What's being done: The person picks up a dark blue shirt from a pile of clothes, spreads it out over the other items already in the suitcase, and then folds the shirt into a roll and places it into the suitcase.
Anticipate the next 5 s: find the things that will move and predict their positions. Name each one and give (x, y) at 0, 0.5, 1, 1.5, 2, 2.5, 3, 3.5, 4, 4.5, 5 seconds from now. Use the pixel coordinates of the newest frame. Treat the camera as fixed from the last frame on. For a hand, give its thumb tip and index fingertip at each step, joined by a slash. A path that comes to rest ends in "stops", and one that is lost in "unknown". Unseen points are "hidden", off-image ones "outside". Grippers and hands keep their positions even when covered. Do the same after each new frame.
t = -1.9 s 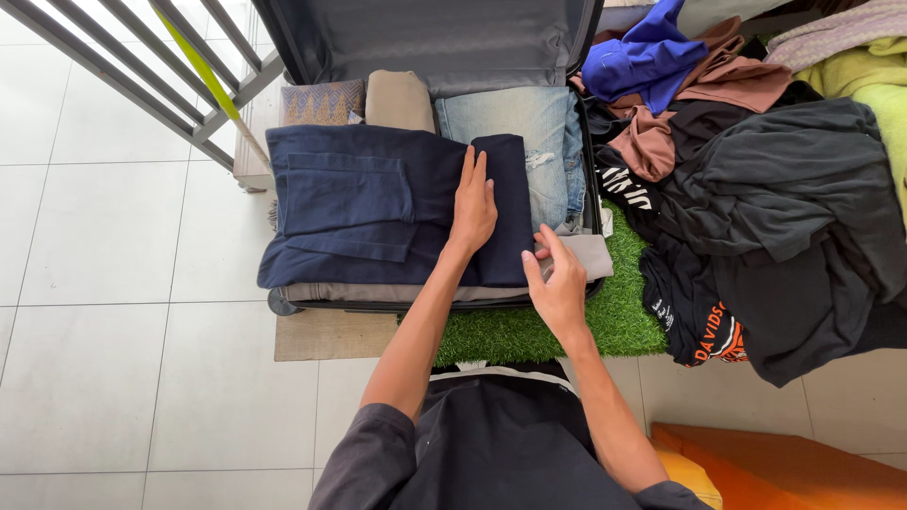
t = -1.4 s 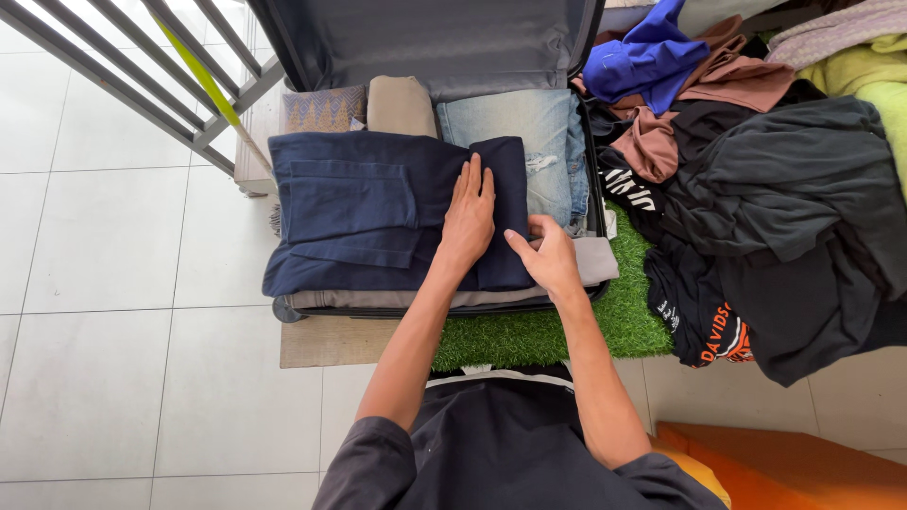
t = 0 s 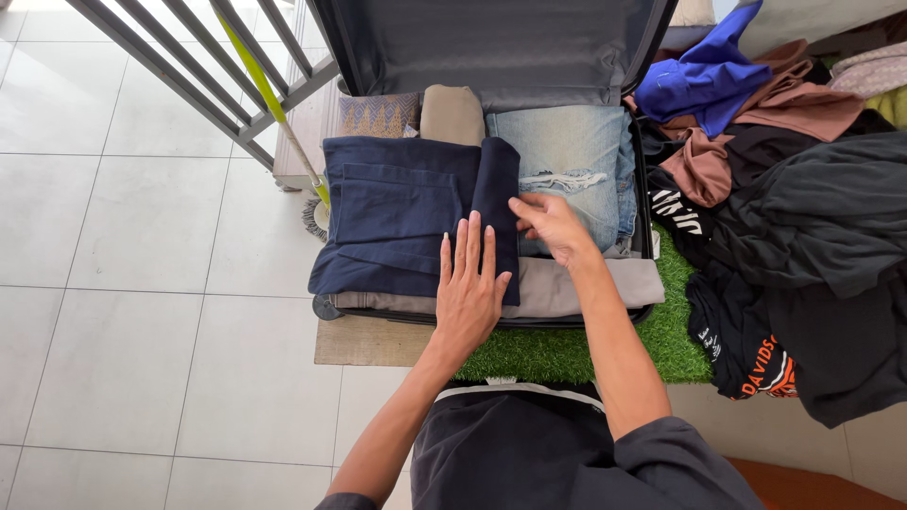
dark blue shirt with white lettering: (422, 221) (421, 224) (446, 226) (455, 229) (455, 224) (460, 225) (453, 227) (434, 227) (420, 224) (420, 228) (432, 229)
left hand: (509, 273)/(487, 227) (475, 276)/(469, 233) (532, 287)/(488, 238) (524, 251)/(494, 213) (512, 278)/(501, 241) (495, 269)/(500, 233) (406, 291)/(373, 254) (467, 259)/(459, 234) (440, 275)/(441, 263) (442, 286)/(426, 289) (431, 256)/(417, 235)
right hand: (511, 203)/(515, 199) (506, 209)/(514, 206) (522, 200)/(519, 194) (542, 202)/(536, 191) (556, 202)/(546, 190) (554, 205)/(544, 189) (525, 222)/(542, 174) (475, 218)/(503, 166) (420, 217)/(415, 182) (417, 209)/(417, 163) (478, 210)/(473, 210)

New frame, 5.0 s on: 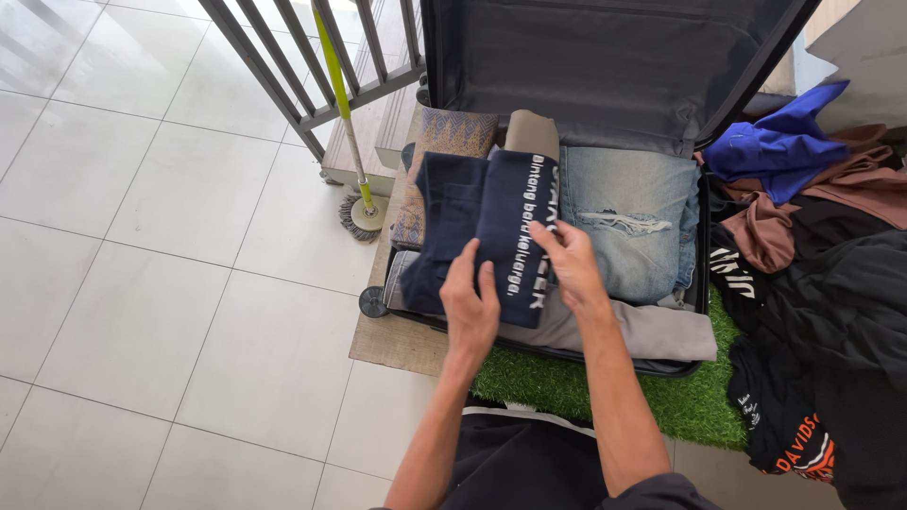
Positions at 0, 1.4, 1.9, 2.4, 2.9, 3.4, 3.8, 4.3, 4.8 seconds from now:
dark blue shirt with white lettering: (489, 237) (511, 235) (666, 295) (673, 303) (620, 288) (591, 282) (624, 271) (611, 204) (565, 192)
left hand: (487, 263)/(476, 240) (518, 258)/(495, 210) (700, 333)/(684, 277) (692, 334)/(666, 293) (617, 265)/(625, 262) (570, 281)/(554, 260) (580, 250)/(580, 239) (544, 201)/(551, 150) (536, 190)/(540, 139)
right hand: (536, 226)/(528, 225) (538, 226)/(530, 199) (715, 287)/(706, 274) (700, 296)/(701, 282) (607, 307)/(641, 260) (602, 289)/(625, 273) (631, 275)/(635, 250) (623, 206)/(623, 188) (575, 182)/(580, 169)

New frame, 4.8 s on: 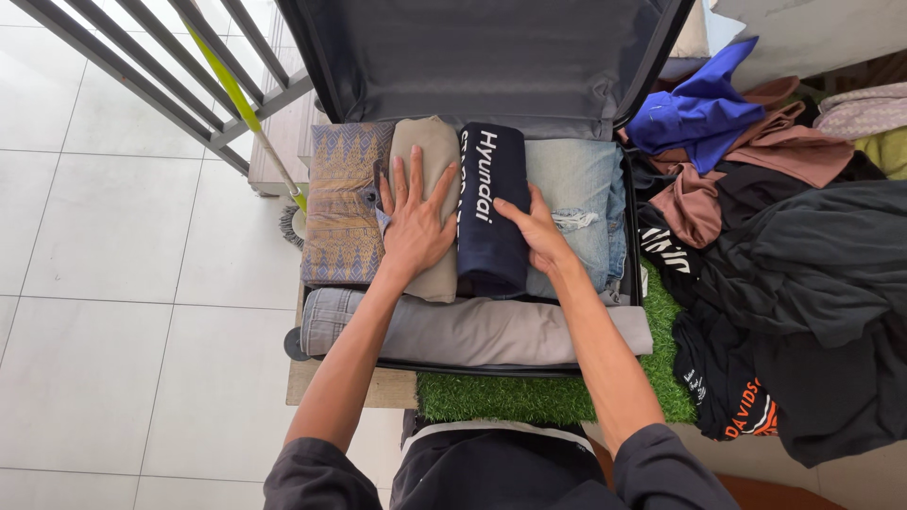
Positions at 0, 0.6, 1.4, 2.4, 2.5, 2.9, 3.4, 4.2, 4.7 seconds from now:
left hand: (458, 214)/(453, 160) (455, 213)/(454, 160) (483, 205)/(473, 156) (531, 181)/(520, 136) (516, 195)/(497, 145) (516, 257)/(484, 203) (510, 246)/(487, 198) (501, 243)/(486, 199) (497, 248)/(478, 207)
right hand: (498, 200)/(506, 179) (487, 207)/(523, 169) (488, 250)/(524, 207) (525, 242)/(544, 221) (540, 211)/(548, 192) (502, 160)/(496, 163) (509, 142)/(494, 152) (505, 213)/(519, 181) (501, 273)/(519, 230)

